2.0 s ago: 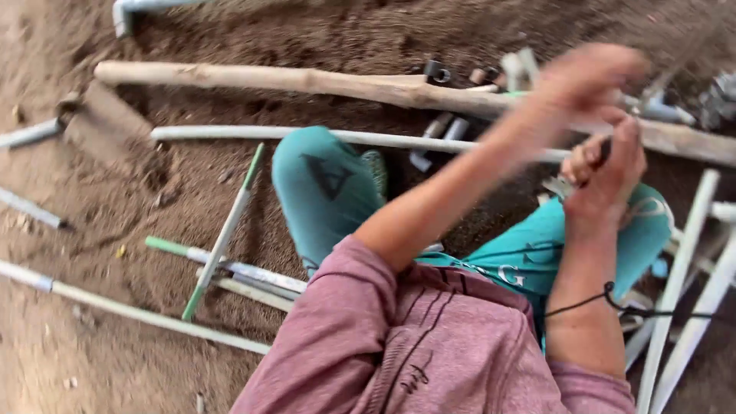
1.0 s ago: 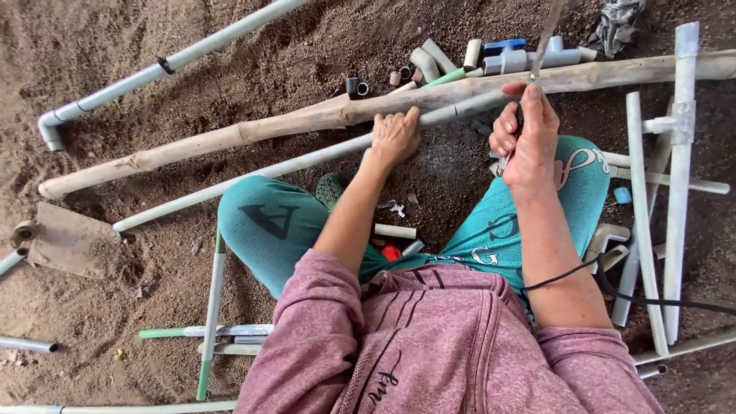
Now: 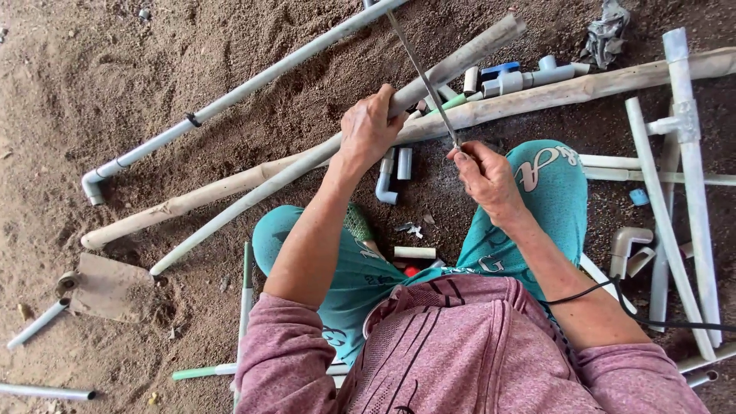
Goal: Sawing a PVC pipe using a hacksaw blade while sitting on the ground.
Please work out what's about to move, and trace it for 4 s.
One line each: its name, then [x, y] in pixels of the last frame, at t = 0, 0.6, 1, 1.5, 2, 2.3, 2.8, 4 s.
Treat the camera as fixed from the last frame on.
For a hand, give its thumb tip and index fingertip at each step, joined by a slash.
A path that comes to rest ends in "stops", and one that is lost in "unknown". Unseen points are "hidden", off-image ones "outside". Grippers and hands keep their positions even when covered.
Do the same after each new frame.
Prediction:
long grey PVC pipe: [336, 144] [332, 148] [331, 151] [330, 149] [322, 158] [320, 170] [332, 159] [317, 155]
hacksaw blade with handle: [427, 84] [412, 64] [407, 65] [406, 60] [404, 79] [403, 92] [418, 63] [411, 85]
left hand: [401, 116]/[393, 102] [406, 124]/[395, 111] [404, 125]/[393, 117] [401, 119]/[391, 106] [388, 110]/[376, 104] [394, 126]/[386, 114] [412, 115]/[409, 107] [394, 118]/[392, 102]
right hand: [458, 155]/[449, 158] [443, 129]/[436, 137] [437, 129]/[434, 142] [435, 126]/[432, 140] [438, 134]/[435, 146] [437, 142]/[435, 155] [447, 125]/[442, 140] [445, 146]/[439, 161]

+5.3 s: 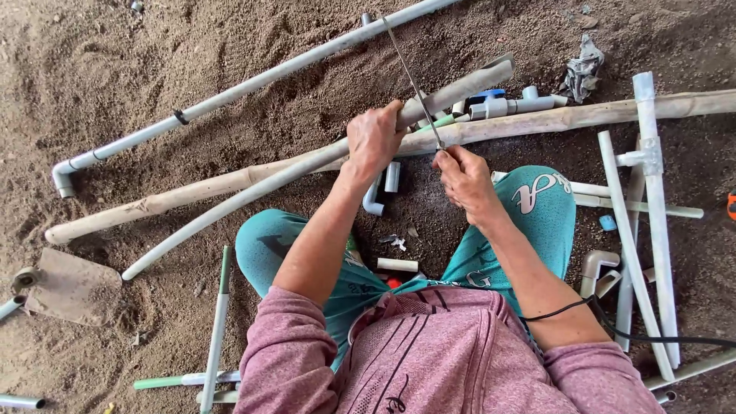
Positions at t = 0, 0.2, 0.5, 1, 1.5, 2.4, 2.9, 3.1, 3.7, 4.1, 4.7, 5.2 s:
long grey PVC pipe: [319, 159] [316, 149] [323, 159] [319, 158] [319, 157] [325, 162] [321, 161] [316, 157] [324, 165] [325, 162] [324, 163] [330, 173]
hacksaw blade with handle: [414, 87] [416, 100] [413, 89] [414, 91] [414, 94] [418, 92] [417, 98] [419, 106] [419, 94] [419, 95] [416, 94] [425, 99]
left hand: [398, 132]/[397, 116] [393, 128]/[390, 109] [400, 138]/[399, 120] [399, 136]/[398, 118] [395, 131]/[394, 113] [407, 134]/[404, 114] [404, 133]/[400, 113] [401, 129]/[397, 112] [408, 133]/[404, 117] [412, 131]/[405, 118] [405, 130]/[399, 114] [416, 146]/[408, 132]

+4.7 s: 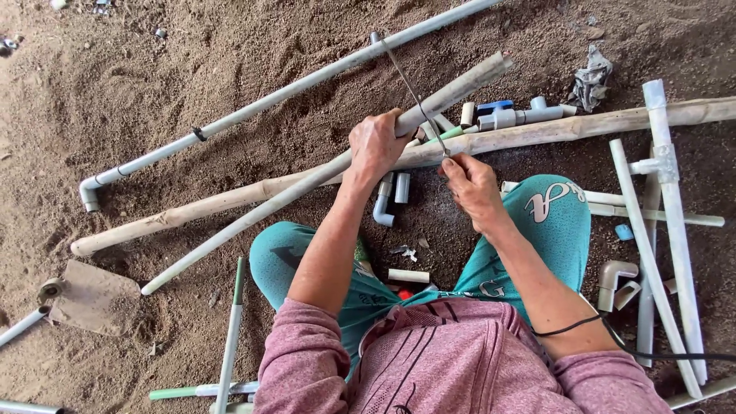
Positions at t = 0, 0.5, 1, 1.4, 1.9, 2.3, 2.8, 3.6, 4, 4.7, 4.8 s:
long grey PVC pipe: [329, 170] [334, 180] [331, 168] [333, 166] [329, 165] [323, 168] [329, 180] [322, 174] [327, 173] [332, 187] [329, 186]
hacksaw blade with handle: [417, 101] [426, 105] [422, 97] [424, 93] [428, 90] [421, 89] [429, 88] [422, 105] stops
left hand: [408, 137]/[402, 121] [419, 152]/[411, 138] [407, 140]/[405, 126] [412, 134]/[408, 123] [416, 120]/[407, 110] [417, 104]/[407, 111] [429, 131]/[425, 125] [412, 124]/[407, 115] [419, 131]/[408, 119] [423, 149]/[417, 133] [422, 151]/[416, 134]
right hand: [446, 162]/[438, 172] [449, 165]/[443, 176] [449, 158]/[441, 171] [449, 153]/[441, 166] [458, 152]/[450, 165] [447, 158]/[444, 164] [453, 152]/[447, 166] [451, 167]/[446, 180] [450, 164]/[445, 178] stops

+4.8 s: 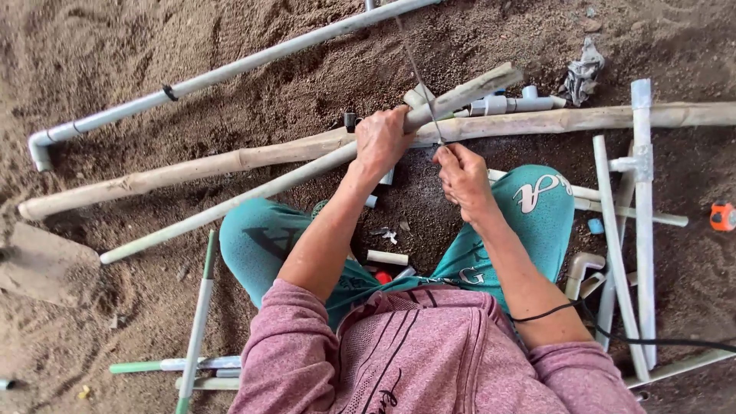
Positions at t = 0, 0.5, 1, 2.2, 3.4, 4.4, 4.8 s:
long grey PVC pipe: [314, 168] [300, 170] [288, 165] [297, 175] [293, 151] [310, 150] [331, 142]
hacksaw blade with handle: [421, 84] [405, 100] [397, 105] [404, 90] [410, 97] [426, 102] [434, 92]
left hand: [411, 135]/[406, 116] [388, 128]/[378, 119] [375, 124]/[365, 117] [387, 136]/[381, 119] [385, 111]/[378, 102] [398, 120]/[391, 107] [405, 119]/[406, 103]
right hand: [440, 149]/[433, 161] [425, 159]/[418, 170] [425, 163]/[412, 174] [425, 155]/[417, 165] [434, 162]/[425, 173] [443, 157]/[435, 166] [454, 148]/[447, 158]

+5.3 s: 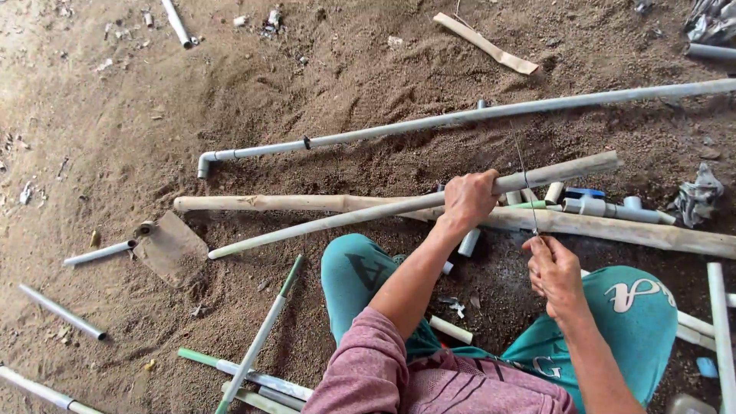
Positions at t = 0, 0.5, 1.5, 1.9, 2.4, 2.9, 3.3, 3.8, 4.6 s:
long grey PVC pipe: [416, 204] [415, 202] [425, 222] [411, 210] [403, 217] [403, 223] [399, 220] [406, 225] [398, 214]
hacksaw blade with handle: [527, 185] [527, 182] [537, 174] [527, 178] [517, 172] [519, 184] [517, 191] [522, 184] [512, 196]
left hand: [492, 194]/[495, 182] [492, 192]/[494, 186] [507, 210]/[505, 213] [497, 203]/[498, 191] [485, 211]/[487, 195] [484, 221]/[486, 203] [483, 218]/[485, 204] [487, 222]/[489, 206] [483, 210]/[481, 195]
right hand: [535, 237]/[526, 246] [538, 235]/[525, 244] [546, 233]/[534, 243] [539, 232]/[527, 241] [525, 230]/[515, 239] [524, 239]/[513, 247] [526, 248]/[514, 254] [527, 243]/[516, 249] [523, 254]/[512, 261]

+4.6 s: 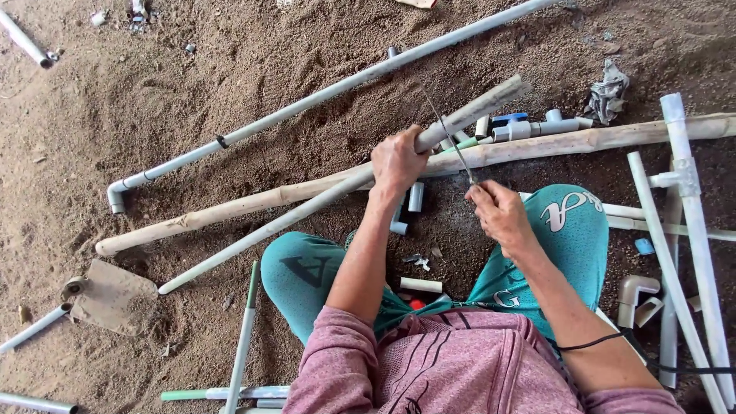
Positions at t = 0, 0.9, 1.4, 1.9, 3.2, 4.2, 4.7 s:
left hand: [428, 153]/[423, 138] [425, 153]/[419, 140] [428, 156]/[424, 145] [433, 158]/[428, 141] [418, 142]/[412, 132] [422, 150]/[415, 133] [428, 150]/[420, 136]

